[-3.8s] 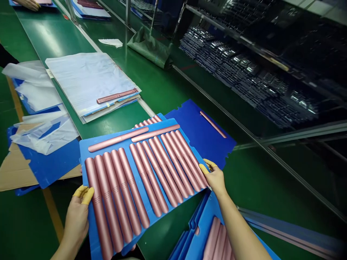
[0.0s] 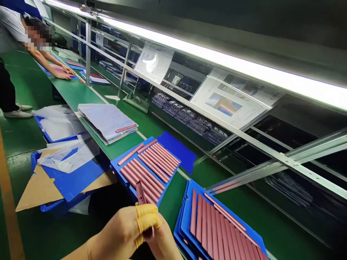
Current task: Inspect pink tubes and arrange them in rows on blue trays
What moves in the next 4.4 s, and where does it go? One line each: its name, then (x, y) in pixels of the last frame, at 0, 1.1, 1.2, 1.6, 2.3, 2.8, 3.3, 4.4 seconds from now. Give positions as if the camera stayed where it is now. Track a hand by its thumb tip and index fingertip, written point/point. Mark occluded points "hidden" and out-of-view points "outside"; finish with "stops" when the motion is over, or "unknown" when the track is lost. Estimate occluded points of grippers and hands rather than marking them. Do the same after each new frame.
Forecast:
blue tray of pink tubes: (146, 170) (146, 170) (146, 170) (150, 176) (147, 180) (147, 180) (147, 176) (146, 177)
pink tube: (143, 206) (164, 188) (158, 184) (146, 178) (152, 188) (154, 193) stops
left hand: (150, 228)/(165, 223) (165, 159)/(161, 152) (161, 154)/(155, 148) (132, 157)/(126, 157) (126, 148)/(123, 149) (126, 151)/(126, 152) (131, 151)/(130, 148) (140, 146)/(139, 147)

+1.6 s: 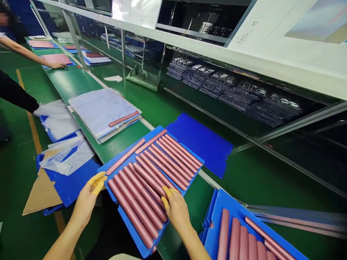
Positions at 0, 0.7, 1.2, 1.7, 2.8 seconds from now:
pink tube: (151, 182) (161, 194) (163, 197) stops
left hand: (103, 178)/(103, 172) (111, 152)/(112, 152) (117, 154)/(119, 153) (124, 152)/(126, 147) (137, 144)/(138, 145)
right hand: (165, 196)/(163, 186) (159, 188)/(159, 179) (157, 183)/(157, 182) (179, 202)/(187, 205) (181, 192)/(184, 198)

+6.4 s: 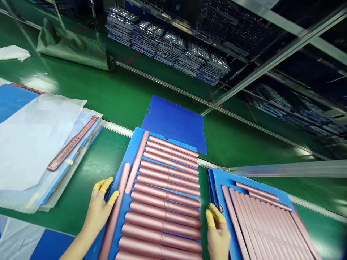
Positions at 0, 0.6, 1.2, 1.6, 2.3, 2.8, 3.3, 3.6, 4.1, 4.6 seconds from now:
pink tube: hidden hidden hidden hidden (274, 243) (274, 243) (274, 243) (274, 243) (274, 243) (283, 249)
left hand: (116, 192)/(112, 179) (107, 198)/(111, 187) (103, 215)/(104, 197) outside/(147, 241) outside/(247, 250) (260, 259)/(253, 232) outside/(263, 235) outside/(278, 245) outside outside
right hand: (207, 212)/(210, 206) (211, 245)/(212, 230) outside/(226, 258) outside outside outside outside outside outside outside

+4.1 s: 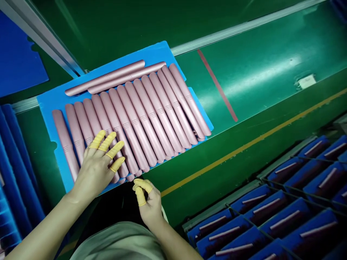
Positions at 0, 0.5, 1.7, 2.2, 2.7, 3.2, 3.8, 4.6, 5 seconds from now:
pink tube: (119, 134) (116, 135) (81, 158) hidden outside outside outside outside (102, 157)
left hand: (119, 158)/(120, 143) (121, 161)/(118, 141) (75, 200)/(85, 166) unknown
right hand: (138, 187)/(133, 183) (131, 179)/(132, 182) (93, 254)/outside unknown

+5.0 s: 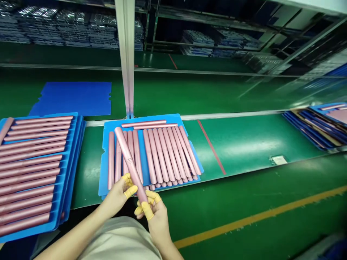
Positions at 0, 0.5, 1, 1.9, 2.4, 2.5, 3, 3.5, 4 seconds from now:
pink tube: (131, 166) (147, 156) stops
blue tray of pink tubes: (150, 153) (150, 153) (150, 153) (137, 156) (144, 158) (146, 156) (151, 151) stops
left hand: (136, 183)/(136, 176) (135, 163)/(137, 153) (144, 167)/(147, 156) (98, 179)/(101, 166) (124, 171)/(126, 157) (134, 168)/(136, 156) (154, 161)/(153, 151) (158, 162)/(157, 152) (166, 168)/(165, 156)
right hand: (143, 199)/(144, 194) (149, 181)/(150, 178) (146, 192)/(148, 180) (135, 196)/(137, 186) (154, 199)/(150, 191) (171, 199)/(167, 191) (201, 164)/(199, 157) (193, 158)/(193, 151) (195, 159)/(194, 152)

